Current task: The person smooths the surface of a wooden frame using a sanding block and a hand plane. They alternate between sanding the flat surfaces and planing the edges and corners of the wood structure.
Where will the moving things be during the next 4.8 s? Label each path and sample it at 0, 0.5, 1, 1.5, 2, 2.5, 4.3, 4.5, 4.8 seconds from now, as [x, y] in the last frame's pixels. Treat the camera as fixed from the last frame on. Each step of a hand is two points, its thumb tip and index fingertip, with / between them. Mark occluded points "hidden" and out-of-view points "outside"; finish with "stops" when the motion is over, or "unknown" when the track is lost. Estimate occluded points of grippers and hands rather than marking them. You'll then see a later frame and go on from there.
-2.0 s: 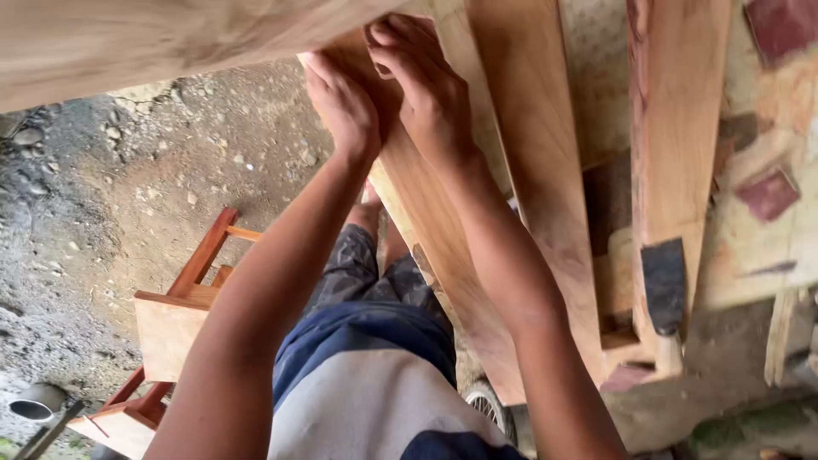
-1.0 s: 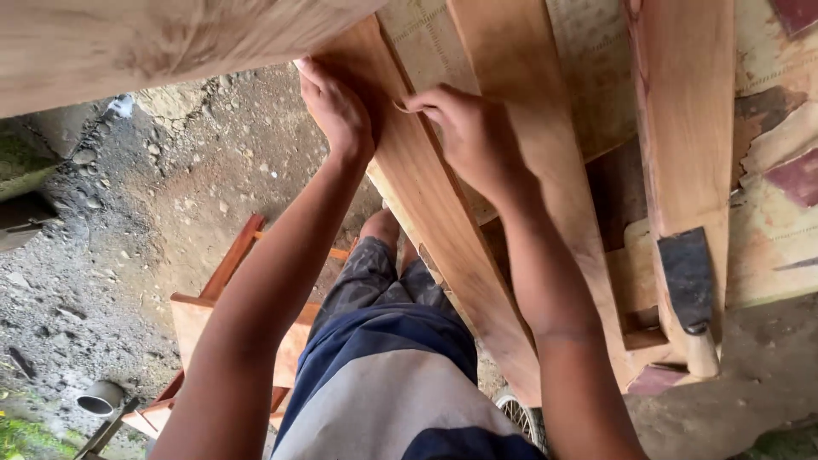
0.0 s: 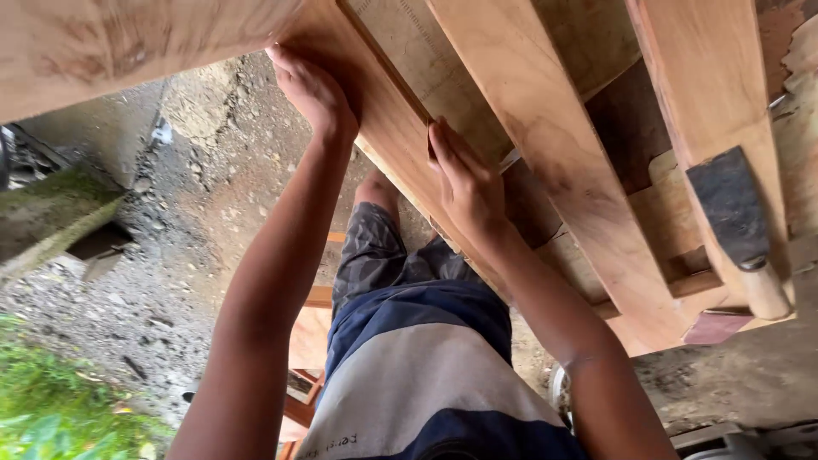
small worn pinkish sandpaper piece: [432, 141] hidden hidden hidden hidden [512, 272] hidden hidden hidden
left hand: [268, 52]/[294, 33] [280, 49]/[304, 59] [324, 63]/[297, 68] [284, 64]/[296, 53] [273, 67]/[282, 57] [445, 189]/[464, 162] [295, 100]/[330, 72] [298, 96]/[330, 67] [293, 101]/[328, 71]
right hand: [433, 155]/[433, 127] [355, 66]/[349, 43] [347, 40]/outside [410, 132]/[419, 108] [504, 221]/[499, 212] [508, 268]/[510, 273] [412, 154]/[431, 131] [500, 270]/[525, 261] [427, 186]/[443, 168]

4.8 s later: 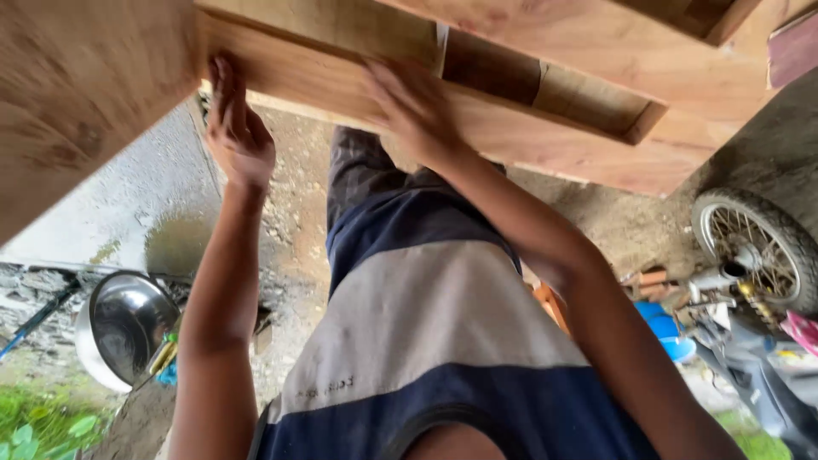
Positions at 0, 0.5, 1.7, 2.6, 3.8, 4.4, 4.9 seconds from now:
small worn pinkish sandpaper piece: hidden hidden hidden [537, 124] [648, 178] [680, 204] [669, 87]
left hand: [233, 106]/[235, 64] [223, 110]/[231, 66] [243, 167]/[243, 141] [243, 74]/[238, 33] [338, 78]/[338, 46] [580, 169]/[614, 140] [399, 64]/[391, 54]
right hand: [380, 104]/[368, 74] [281, 63]/[252, 41] [292, 107]/[268, 54] [497, 136]/[508, 124] [664, 173]/[661, 194] [700, 201]/[691, 198] [677, 104]/[680, 82]

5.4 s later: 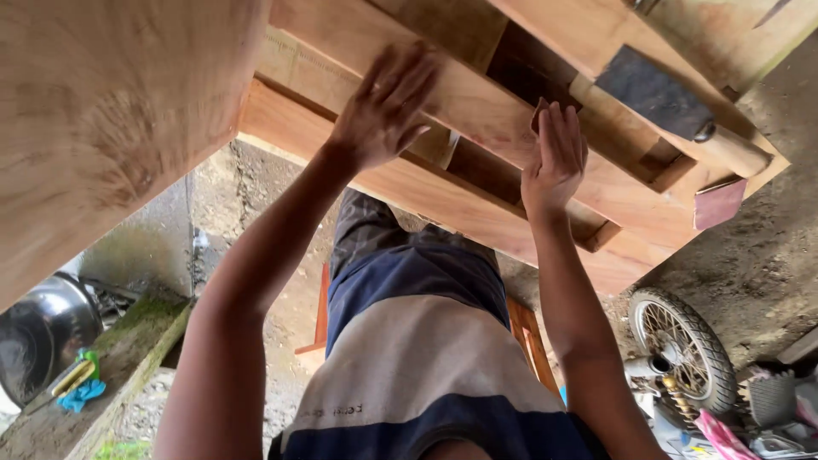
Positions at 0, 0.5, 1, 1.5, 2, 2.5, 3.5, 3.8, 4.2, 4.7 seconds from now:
wide metal scraper with wooden handle: [677, 110] [677, 110] [677, 110] [677, 110] [677, 110] [677, 110] [583, 147] [450, 96] [387, 54] [386, 58]
small worn pinkish sandpaper piece: [538, 119] [509, 102] [479, 85] [512, 166] [538, 230] [583, 244] [643, 214] stops
left hand: [425, 119]/[430, 66] [322, 68]/[294, 21] [317, 66]/[290, 21] [315, 72]/[288, 26] [356, 51]/[329, 8] [468, 93]/[470, 49] outside [355, 35]/[358, 27] [345, 44]/[341, 28] [348, 47]/[342, 32]
right hand: [549, 146]/[541, 118] [474, 99]/[469, 78] [466, 92]/[463, 71] [365, 47]/outside [561, 224]/[554, 213] [607, 248]/[605, 238] [582, 189]/[610, 151] [473, 148]/[474, 95] [433, 102]/[414, 48] [442, 104]/[413, 49]

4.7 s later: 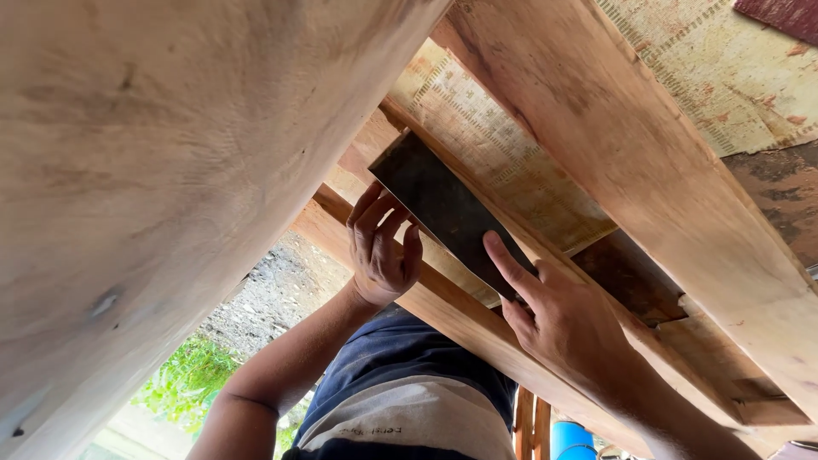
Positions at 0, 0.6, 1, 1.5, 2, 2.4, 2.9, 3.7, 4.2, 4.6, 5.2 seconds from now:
wide metal scraper with wooden handle: [458, 222] [452, 217] [452, 216] [443, 204] [448, 215] [449, 214] [441, 210] [520, 249] [462, 226] [461, 232] [746, 360]
left hand: [411, 224]/[408, 210] [414, 227]/[409, 208] [413, 224]/[410, 206] [411, 225]/[408, 208] [413, 225]/[407, 208] [413, 225]/[408, 208] [413, 225]/[409, 208] [444, 241]/[448, 217] [428, 252]/[436, 242] [425, 251]/[434, 240] [452, 221]/[446, 162]
right hand: [504, 300]/[489, 239] [500, 295]/[486, 237] [503, 290]/[487, 234] [497, 284]/[485, 228] [498, 294]/[483, 233] [507, 296]/[485, 232] [494, 291]/[478, 231] [533, 327]/[546, 273] [510, 315]/[500, 254] [508, 310]/[496, 248] [682, 387]/[745, 386]

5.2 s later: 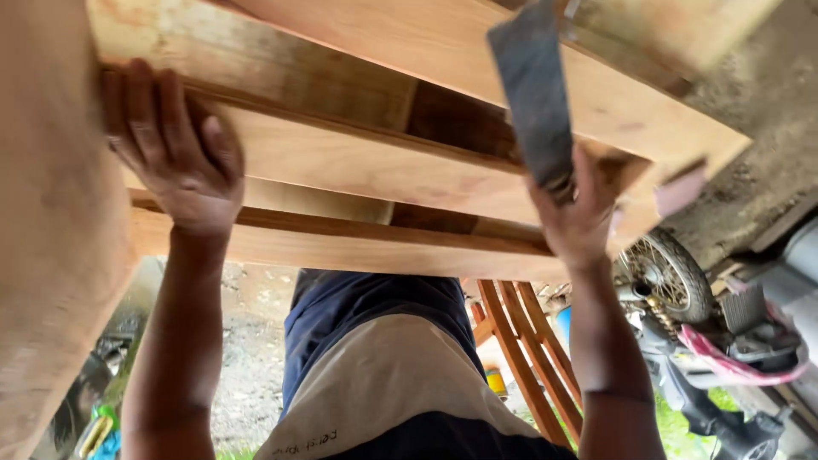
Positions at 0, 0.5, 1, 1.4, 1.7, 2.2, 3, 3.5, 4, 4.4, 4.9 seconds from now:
wide metal scraper with wooden handle: [539, 115] outside outside stops
dark red folded sandpaper piece: hidden hidden outside [331, 139] [301, 137] hidden hidden [237, 137] [86, 92] hidden hidden
left hand: [209, 121]/[174, 73] [223, 194]/[179, 143] [209, 184]/[166, 146] [202, 176]/[151, 137] [194, 181]/[147, 141] [196, 179]/[151, 140] [204, 178]/[153, 138] [197, 181]/[147, 138] [208, 176]/[151, 135] stops
right hand: [529, 176]/[566, 143] [613, 31]/outside outside [336, 117]/[333, 87] [296, 151]/[268, 124] [194, 109]/[124, 108] [183, 124]/[129, 113] [241, 127]/[188, 135] [157, 111]/[94, 112] [191, 100]/[145, 100] [201, 117]/[144, 117]

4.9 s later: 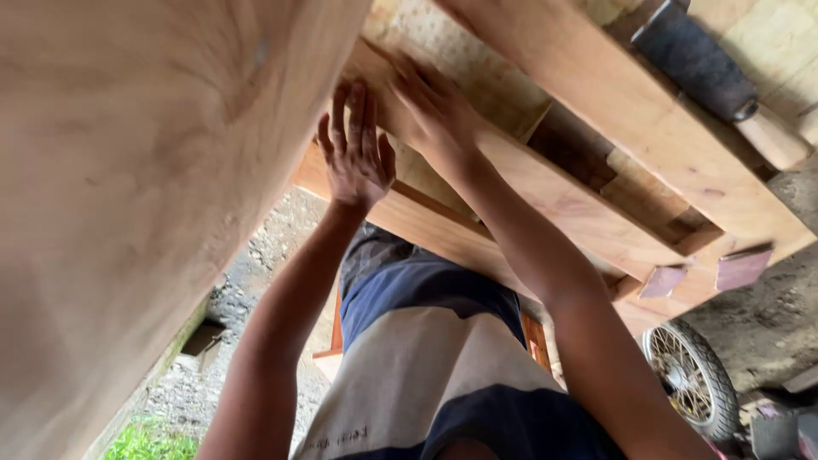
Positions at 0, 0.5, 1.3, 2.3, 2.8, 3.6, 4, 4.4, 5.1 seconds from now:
small worn pinkish sandpaper piece: [662, 281] [662, 281] [662, 281] [662, 281] [662, 281] [662, 281] [662, 281] [662, 281] [674, 301]
dark red folded sandpaper piece: hidden hidden [539, 186] [580, 332] [559, 253] [548, 191] [580, 187] [642, 279] hidden
left hand: [382, 141]/[368, 100] [383, 142]/[368, 101] [391, 133]/[378, 97] [480, 139]/[485, 124] [463, 138]/[467, 107] [386, 155]/[379, 131] [485, 154]/[479, 116] [655, 283]/[646, 279] [645, 261]/[676, 265]
right hand: [413, 97]/[389, 84] [419, 102]/[397, 88] [552, 169]/[548, 170] [585, 338]/[580, 310] [569, 249]/[570, 234] [554, 194]/[546, 178] [558, 218]/[574, 195] [622, 310]/[635, 291] [687, 314]/[688, 314]

